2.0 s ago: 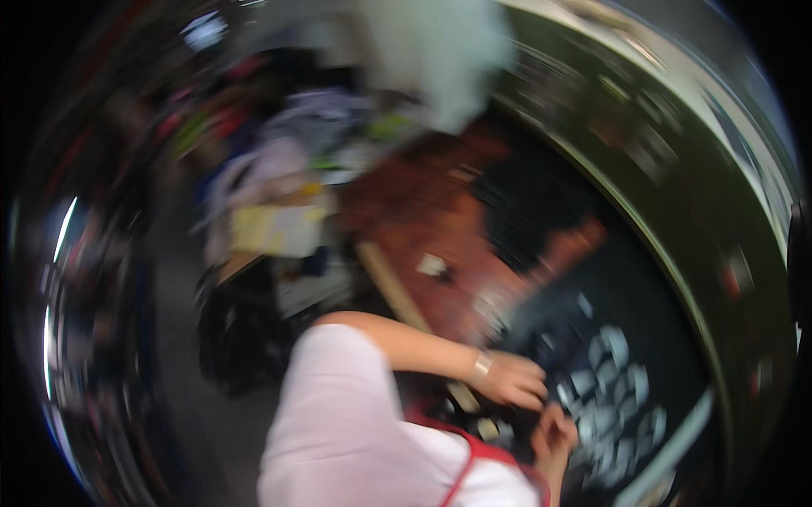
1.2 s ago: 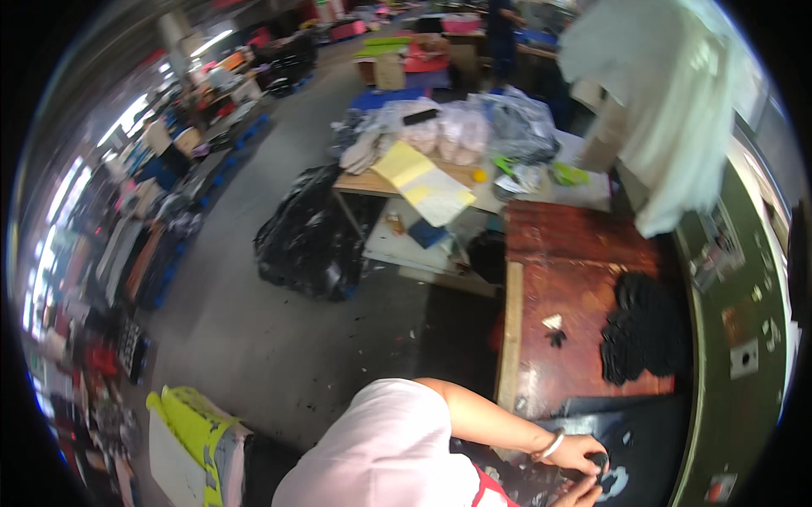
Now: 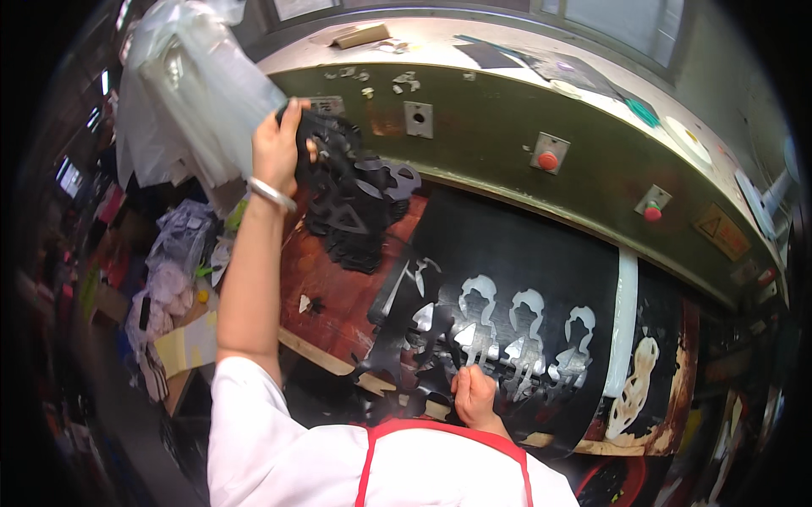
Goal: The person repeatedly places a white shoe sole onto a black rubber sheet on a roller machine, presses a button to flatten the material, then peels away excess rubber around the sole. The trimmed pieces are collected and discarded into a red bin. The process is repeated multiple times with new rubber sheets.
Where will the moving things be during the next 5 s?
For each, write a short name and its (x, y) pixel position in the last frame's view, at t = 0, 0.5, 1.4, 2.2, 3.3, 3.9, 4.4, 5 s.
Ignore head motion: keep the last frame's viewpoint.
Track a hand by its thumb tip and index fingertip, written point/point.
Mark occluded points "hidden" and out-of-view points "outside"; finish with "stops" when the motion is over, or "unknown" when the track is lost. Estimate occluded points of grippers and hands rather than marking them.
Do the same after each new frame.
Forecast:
white sole-shaped cutting die: (633, 388) (633, 388) (633, 388) (637, 380) (649, 381) (464, 235) (483, 213) (483, 213)
black rubber sheet with cutouts: (507, 304) (494, 304) (490, 305) (529, 321) (515, 313) (520, 296) (521, 282) (521, 276)
bunch of black rubber cut pieces: (349, 165) (247, 151) (348, 217) hidden (348, 218) stops
left hand: (292, 102)/(307, 108) (229, 103)/(233, 107) (386, 256)/(387, 234) (415, 290)/(420, 265) (432, 305)/(438, 285) (434, 303)/(430, 272) (425, 263)/(429, 247) (434, 253)/(425, 263)
right hand: (460, 369)/(461, 383) (457, 365)/(465, 367) (528, 376)/(529, 384) (590, 409)/(627, 396) (660, 399)/(653, 380) (447, 297)/(477, 256) (586, 264)/(613, 261) (641, 253)/(674, 252)

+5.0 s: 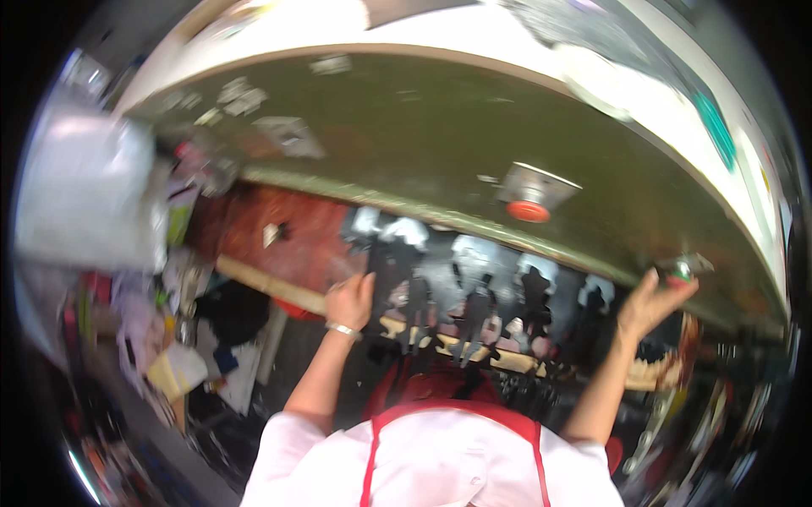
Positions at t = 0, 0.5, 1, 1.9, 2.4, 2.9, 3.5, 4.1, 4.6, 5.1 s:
white sole-shaped cutting die: (416, 274) (416, 274) (403, 289) (466, 285) (486, 245) hidden hidden (460, 307) (537, 358) (517, 296)
black rubber sheet with cutouts: (488, 289) (495, 310) (498, 322) (488, 324) (478, 295) (505, 277) (541, 314) (485, 335) (469, 335) (467, 332)
left hand: (374, 274)/(365, 285) (386, 310)/(380, 317) (361, 363)/(353, 368) (349, 367)/(346, 370) (362, 294)/(353, 299) (446, 229)/(437, 224) (473, 292)/(468, 283) (335, 380)/(335, 380) (327, 391)/(327, 392) (333, 362)/(331, 365)
right hand: (647, 278)/(687, 287) (627, 350)/(628, 353) (400, 331)/(431, 279) (453, 342)/(485, 298) (629, 253)/(666, 263) (608, 269)/(649, 278) (577, 352)/(580, 354) (432, 357)/(472, 321) (498, 403)/(544, 385) (492, 332)/(537, 302)

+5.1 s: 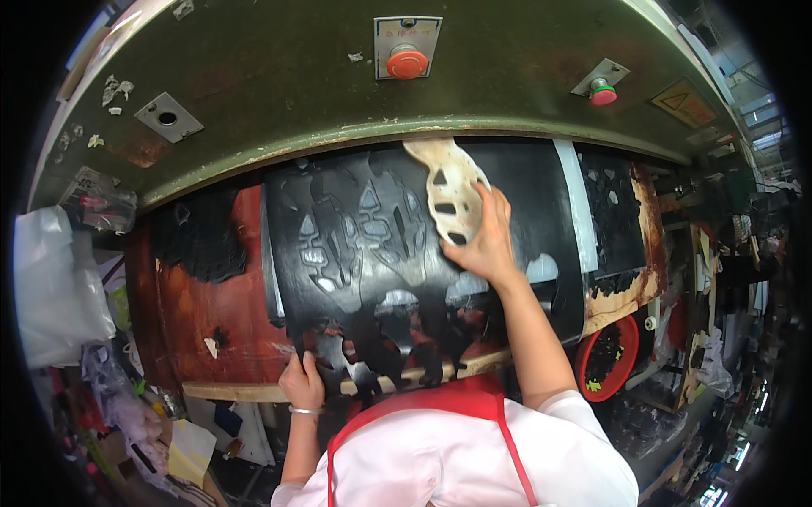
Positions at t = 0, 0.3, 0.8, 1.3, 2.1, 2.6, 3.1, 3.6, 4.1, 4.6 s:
white sole-shaped cutting die: (453, 188) (448, 164) (448, 164) (448, 164) (482, 232) (558, 228) (510, 173) (494, 166) (479, 159) (500, 207)
black rubber sheet with cutouts: (425, 260) (405, 239) (395, 221) (430, 199) (418, 256) (405, 264) (408, 246) (380, 220) (415, 215) (373, 250)
left hand: (306, 353)/(307, 358) (287, 298)/(289, 308) (260, 243)/(260, 251) (252, 263)/(248, 265) (295, 388)/(306, 392) (295, 390)/(306, 392) (287, 329)/(291, 328) (257, 244)/(266, 256) (259, 257)/(265, 258) (241, 326)/(239, 317)
right hand: (447, 240)/(476, 186) (544, 116)/(593, 114) (551, 138)/(600, 136) (543, 227)/(545, 228) (488, 292)/(508, 228) (528, 290)/(569, 255) (502, 173)/(563, 150) (533, 99)/(601, 101) (544, 217)/(542, 228) (477, 275)/(520, 227)

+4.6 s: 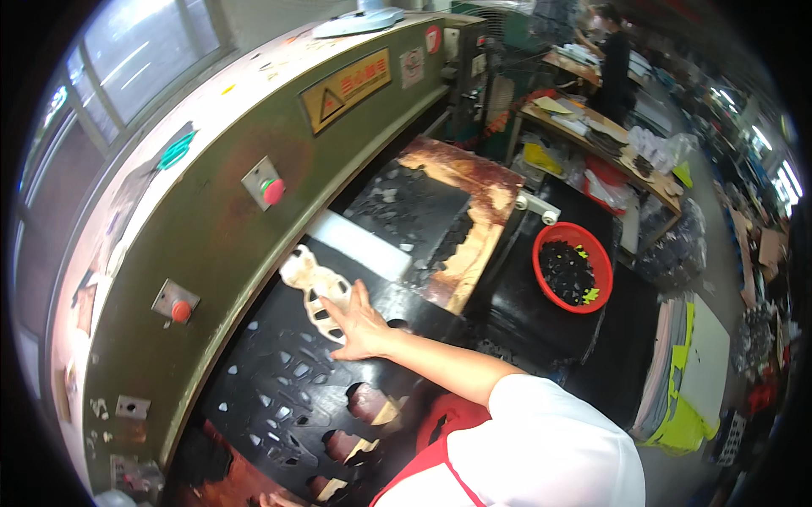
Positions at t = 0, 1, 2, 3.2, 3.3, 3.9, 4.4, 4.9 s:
white sole-shaped cutting die: (320, 293) (445, 232) (466, 240) stops
black rubber sheet with cutouts: (317, 387) (328, 360) (337, 366) (336, 377) (335, 377) (342, 384) (336, 388) (331, 400)
bunch of black rubber cut pieces: hidden (354, 310) (348, 336) (351, 349) (343, 350) (207, 352) (288, 406) (323, 418)
left hand: (268, 495)/(266, 491) (372, 327)/(368, 322) (316, 319)/(319, 322) (362, 387)/(358, 377) (339, 384)/(342, 377) (133, 359)/(141, 349) (346, 429)/(335, 420) (329, 420)/(340, 416)
right hand: (340, 348)/(333, 293) (453, 272)/(458, 230) (371, 335)/(386, 353) (412, 373)/(407, 372) (414, 376)/(406, 372) (388, 378)/(396, 384) (385, 427)/(392, 426) (366, 444)/(391, 440)

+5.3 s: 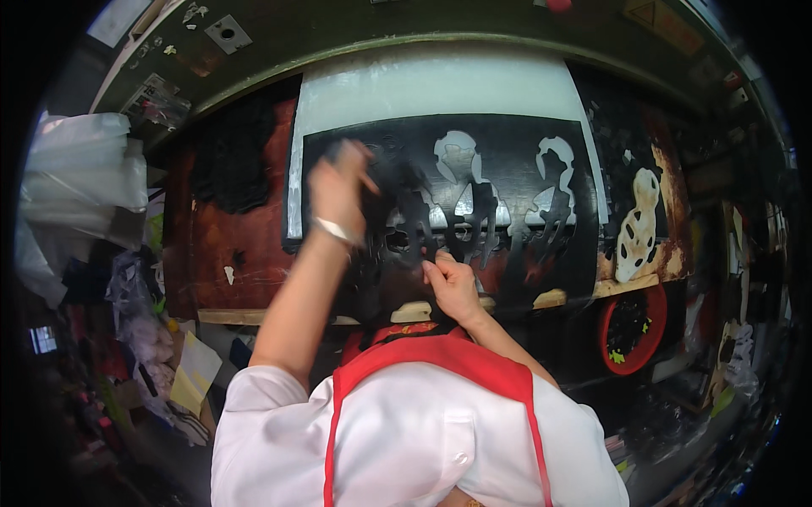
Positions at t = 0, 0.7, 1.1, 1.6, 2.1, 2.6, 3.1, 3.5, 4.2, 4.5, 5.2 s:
black rubber sheet with cutouts: (450, 215) (442, 215) (436, 216) (435, 224) (445, 227) (453, 219) (432, 222) stops
bunch of black rubber cut pieces: (387, 184) (359, 216) (342, 236) (348, 224) (264, 213) (39, 187) (140, 190) (130, 174) (151, 178) (160, 170) (225, 167)
left hand: (359, 150)/(366, 157) (377, 314)/(386, 293) (318, 229)/(334, 228) (364, 262)/(377, 256) (206, 185)/(234, 181) unknown
right hand: (424, 264)/(426, 278) (394, 291)/(398, 299) (399, 296)/(410, 292) (373, 273)/(382, 298) (369, 296)/(388, 295) (383, 293)/(392, 279) (400, 312)/(402, 307) (296, 233)/(288, 206) (293, 230)/(305, 213) (435, 213)/(438, 209) (579, 224)/(582, 225)

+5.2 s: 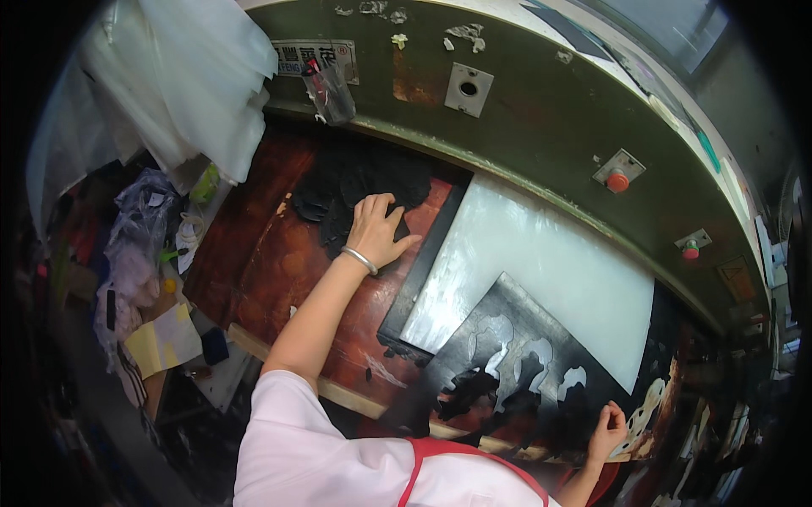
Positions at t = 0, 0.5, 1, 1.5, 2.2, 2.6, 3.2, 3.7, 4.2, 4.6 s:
black rubber sheet with cutouts: (514, 374) (503, 381) (541, 353) outside (168, 478) (209, 444) (209, 444) (209, 444) (209, 444) hidden
left hand: (409, 236)/(403, 211) (411, 383)/(406, 361) (438, 304)/(431, 289) (484, 506)/(500, 495) outside outside (441, 484)/(442, 479) (457, 479)/(461, 465) outside outside
right hand: (604, 410)/(605, 411) (599, 425)/(606, 430) (584, 453)/(575, 447) outside (134, 482)/(132, 478) (294, 492)/(291, 488) outside outside outside outside

